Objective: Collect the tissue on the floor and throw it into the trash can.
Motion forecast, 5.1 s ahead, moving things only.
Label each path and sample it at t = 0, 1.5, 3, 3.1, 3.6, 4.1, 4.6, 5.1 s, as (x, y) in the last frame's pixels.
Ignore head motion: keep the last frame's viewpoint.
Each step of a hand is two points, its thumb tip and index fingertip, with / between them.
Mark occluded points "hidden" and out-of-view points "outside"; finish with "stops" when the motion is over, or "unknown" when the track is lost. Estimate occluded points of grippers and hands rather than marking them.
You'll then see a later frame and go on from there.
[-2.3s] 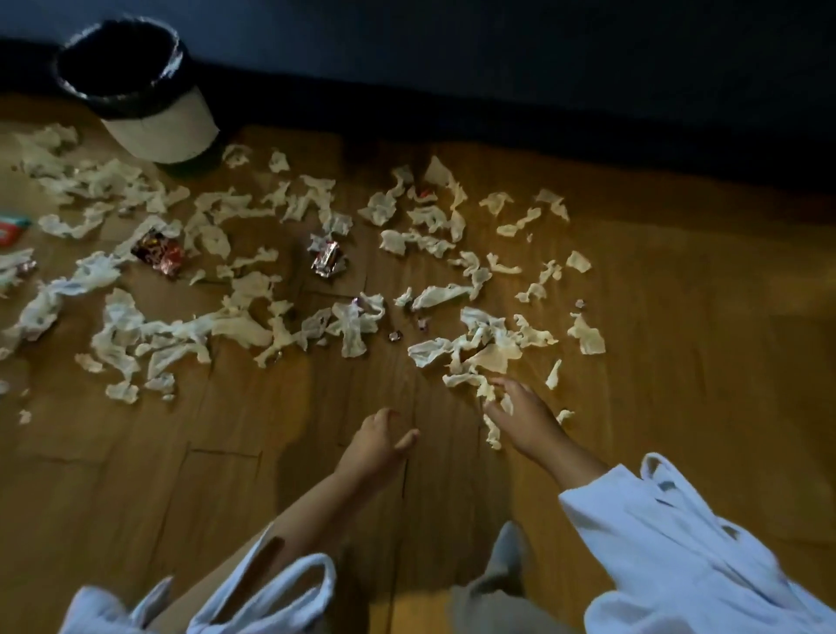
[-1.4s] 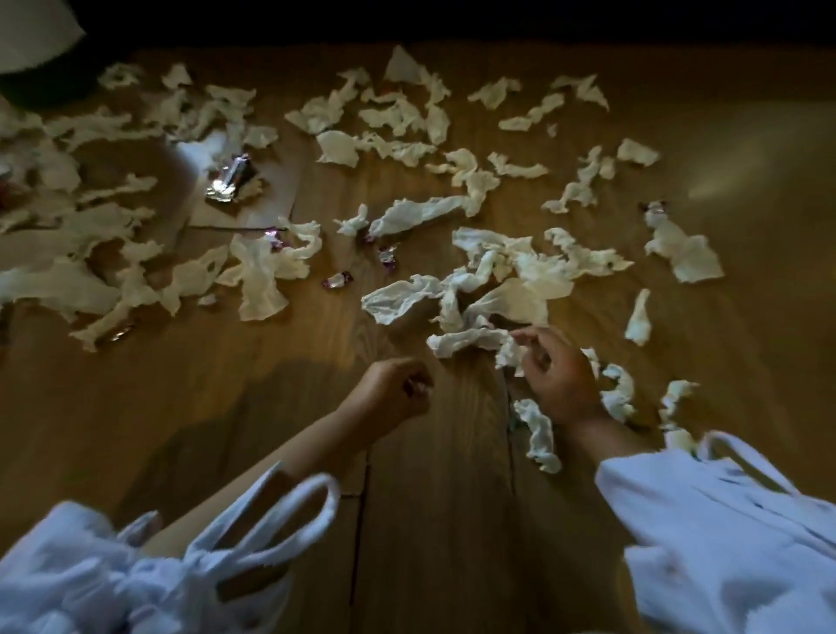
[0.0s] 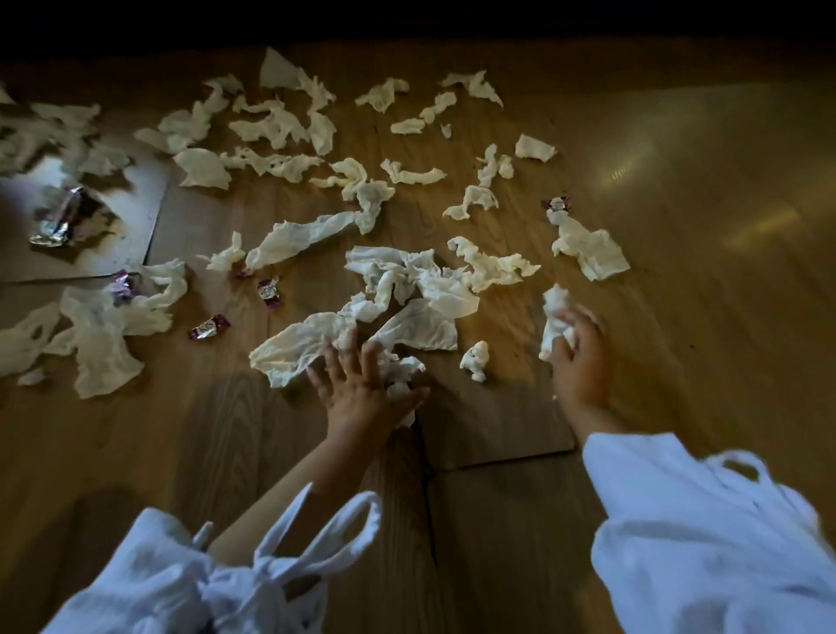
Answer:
crumpled white tissue bunch: (389, 369) (392, 279) (330, 416) (330, 407) outside hidden hidden hidden
crumpled white tissue bunch: (558, 323) (436, 410) (460, 410) (453, 406) (208, 398) hidden hidden hidden
left hand: (427, 388)/(376, 334) (392, 281)/(387, 230) (362, 409)/(344, 413) (357, 395)/(342, 411) (43, 440)/(15, 512) unknown
right hand: (559, 336)/(554, 314) (433, 424)/(446, 398) (439, 411)/(449, 404) (441, 406)/(450, 402) (216, 380)/(232, 417) unknown

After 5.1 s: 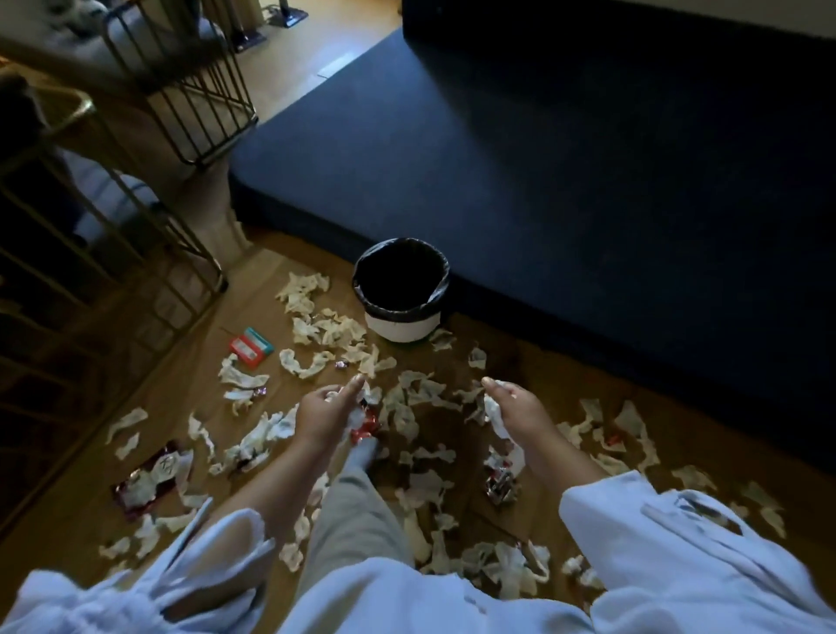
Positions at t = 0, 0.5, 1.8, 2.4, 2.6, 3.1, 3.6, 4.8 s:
crumpled white tissue bunch: (347, 403) (363, 260) hidden hidden hidden hidden hidden hidden
crumpled white tissue bunch: (498, 416) (416, 276) hidden hidden hidden hidden hidden hidden
crumpled white tissue bunch: (613, 579) (613, 579) (613, 579) (613, 579) (613, 579) (613, 579) (613, 579) (653, 595)
left hand: (366, 377)/(365, 398) (369, 243)/(368, 252) (479, 446)/(476, 452) (587, 559)/(572, 549) (661, 617)/(642, 599) outside/(692, 632) (606, 618)/(597, 598) (679, 621)/(676, 614)
right hand: (487, 378)/(486, 381) (421, 252)/(413, 260) (515, 457)/(507, 452) (619, 594)/(613, 586) outside outside outside outside

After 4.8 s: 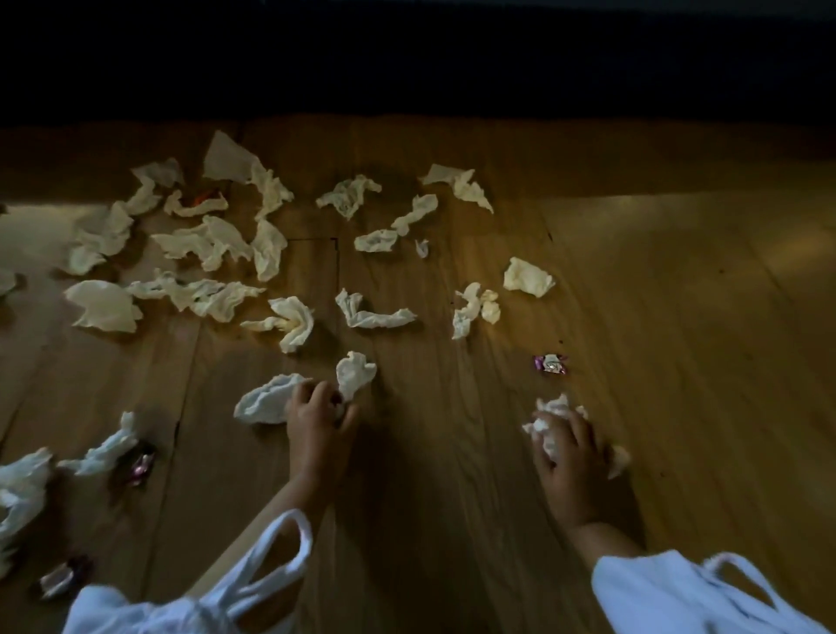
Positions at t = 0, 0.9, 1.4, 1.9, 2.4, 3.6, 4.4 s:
crumpled white tissue bunch: (298, 392) (317, 390) (335, 376) (352, 308) (256, 429) (79, 556) (224, 470)
crumpled white tissue bunch: (555, 421) (478, 312) (518, 272) (435, 319) (396, 383) (272, 398) (315, 449)
left hand: (355, 406)/(347, 397) (356, 413)/(315, 373) (347, 364)/(334, 374) (376, 320)/(356, 275) (268, 414)/(263, 404) (94, 546)/(65, 535) (222, 488)/(213, 445)
right hand: (536, 437)/(536, 424) (444, 315)/(444, 307) (500, 258)/(512, 262) (391, 340)/(389, 322) (382, 383)/(378, 370) (261, 431)/(247, 404) (292, 450)/(288, 427)

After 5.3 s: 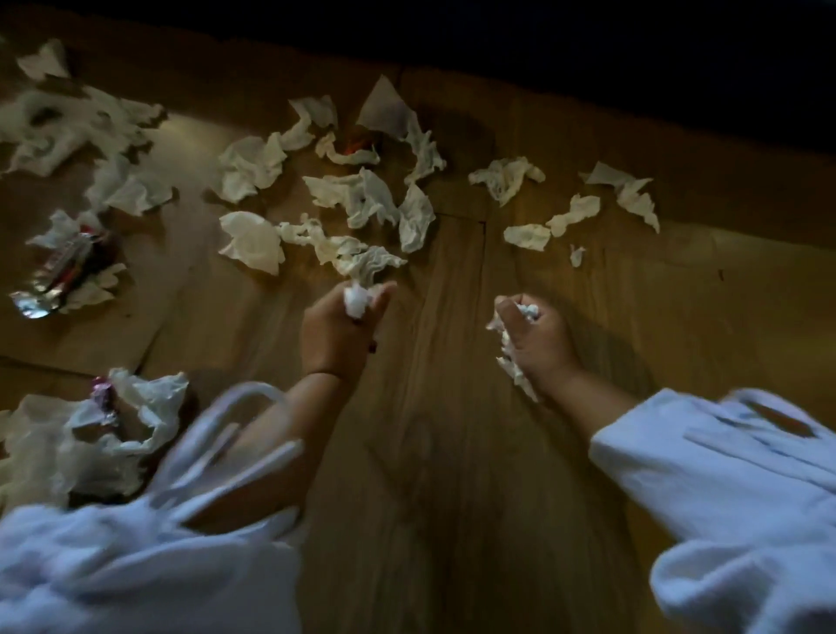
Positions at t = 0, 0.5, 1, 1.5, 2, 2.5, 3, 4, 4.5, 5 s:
crumpled white tissue bunch: (357, 301) (224, 126) hidden hidden hidden hidden hidden hidden hidden hidden
crumpled white tissue bunch: (513, 340) (550, 290) hidden hidden hidden hidden hidden hidden hidden hidden
left hand: (386, 286)/(382, 301) (313, 70)/(299, 157) unknown
right hand: (497, 297)/(499, 318) (511, 218)/(510, 257) unknown

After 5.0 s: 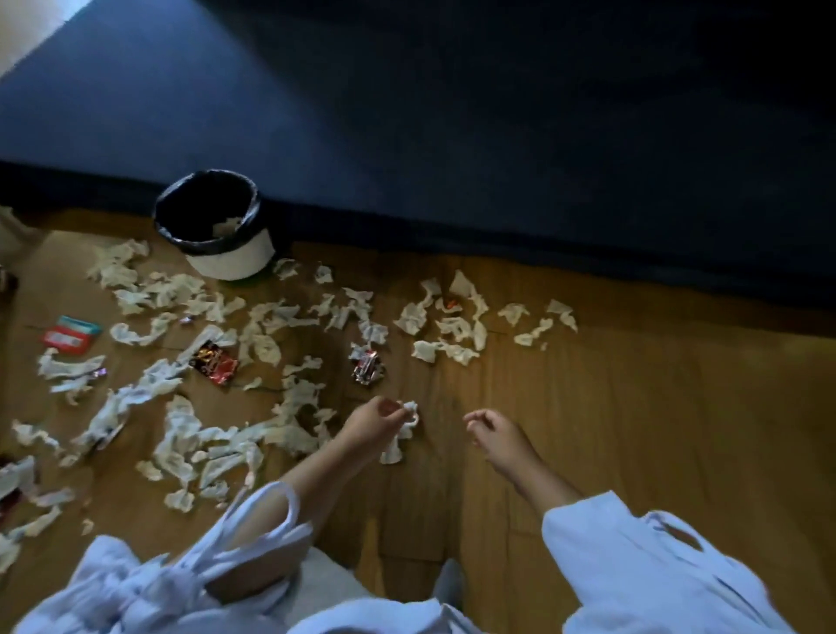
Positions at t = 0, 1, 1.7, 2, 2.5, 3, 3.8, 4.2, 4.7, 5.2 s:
crumpled white tissue bunch: (513, 314) (513, 314) (513, 314) (513, 314) (517, 313) (501, 323) (435, 354) (431, 348) (449, 344) (455, 344)
crumpled white tissue bunch: (533, 332) (533, 332) (533, 332) (538, 333) (533, 350) (553, 309) (483, 337) (447, 327) (474, 312) (478, 322)
left hand: (412, 406)/(403, 413) (528, 270)/(515, 271) (492, 324)/(485, 315) (498, 335)/(491, 325) (514, 322)/(514, 303) (503, 325)/(502, 319) (452, 356)/(441, 344) (451, 347)/(424, 335) (471, 350)/(451, 331) (458, 347)/(455, 343)
right hand: (469, 425)/(461, 423) (564, 279)/(556, 280) (517, 322)/(513, 322) (538, 326)/(543, 323) (535, 350)/(529, 342) (554, 310)/(555, 306) (477, 333)/(476, 326) (456, 329)/(444, 320) (475, 310)/(470, 304) (477, 327)/(474, 321)

